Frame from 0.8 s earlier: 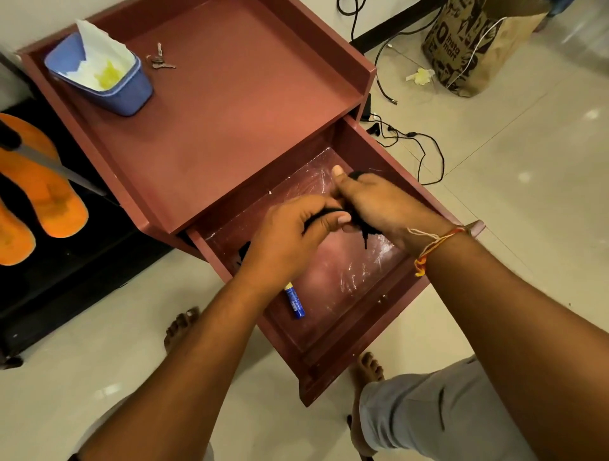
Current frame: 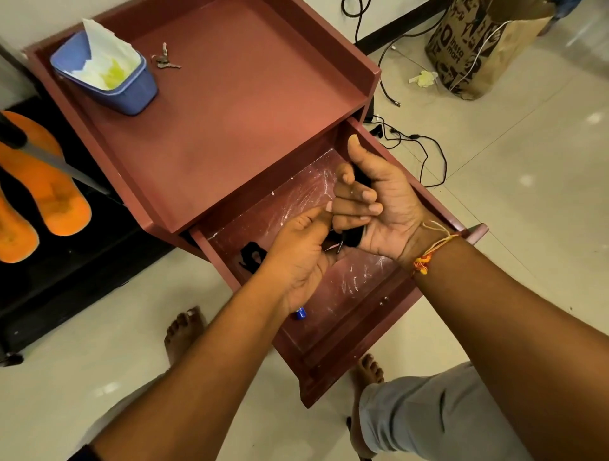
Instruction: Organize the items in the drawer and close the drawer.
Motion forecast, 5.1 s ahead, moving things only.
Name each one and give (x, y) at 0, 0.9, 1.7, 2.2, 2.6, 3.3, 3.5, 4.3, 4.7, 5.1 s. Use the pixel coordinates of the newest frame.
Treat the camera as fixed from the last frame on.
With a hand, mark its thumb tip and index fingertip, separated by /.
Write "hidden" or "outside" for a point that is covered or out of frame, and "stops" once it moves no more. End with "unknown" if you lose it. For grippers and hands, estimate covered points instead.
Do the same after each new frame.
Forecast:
black shoelace bundle: (354, 221) (331, 214) (337, 215) (309, 212) (324, 207) (357, 215) (358, 212) hidden hidden (362, 219)
bunch of small keys: (164, 59) (164, 59) (164, 59) (164, 59) (164, 59) (164, 59) (164, 59) (164, 59) (182, 81) (199, 102)
left hand: (338, 211)/(349, 212) (316, 211)/(328, 200) (347, 223)/(355, 214) (315, 223)/(321, 213) (328, 223)/(336, 215) (316, 225)/(299, 214) (305, 218)/(290, 209) (169, 156)/(154, 159) (163, 158)/(157, 161) (175, 160)/(168, 163)
right hand: (345, 142)/(344, 179) (329, 173)/(330, 200) (325, 170)/(325, 203) (322, 180)/(311, 202) (313, 205)/(315, 218) (359, 226)/(368, 223) (353, 229)/(370, 215) (192, 119)/(192, 75) (167, 76)/(151, 45) (202, 99)/(197, 102)

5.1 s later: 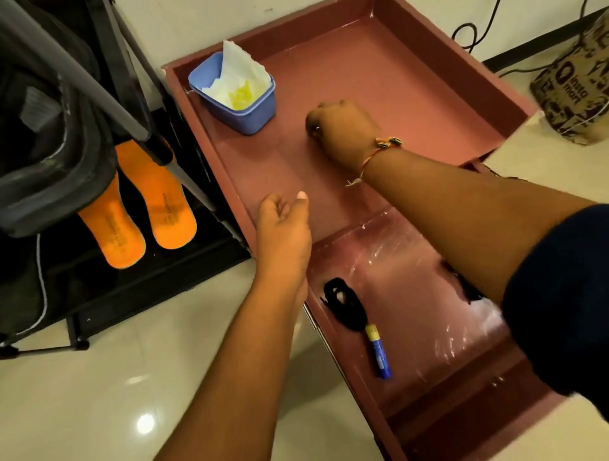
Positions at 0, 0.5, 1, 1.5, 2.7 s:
bunch of small keys: (315, 128) (433, 314) (423, 330) (423, 330) hidden
red-brown wooden drawer: (433, 318) (433, 318) (433, 318) (460, 321) (419, 226)
left hand: (300, 192)/(284, 191) (392, 271)/(385, 262) (408, 340)/(394, 320) outside/(469, 437) (331, 267)/(324, 240)
right hand: (322, 127)/(314, 128) (428, 320)/(427, 319) (448, 319)/(442, 314) (568, 379)/(570, 358) (434, 245)/(434, 201)

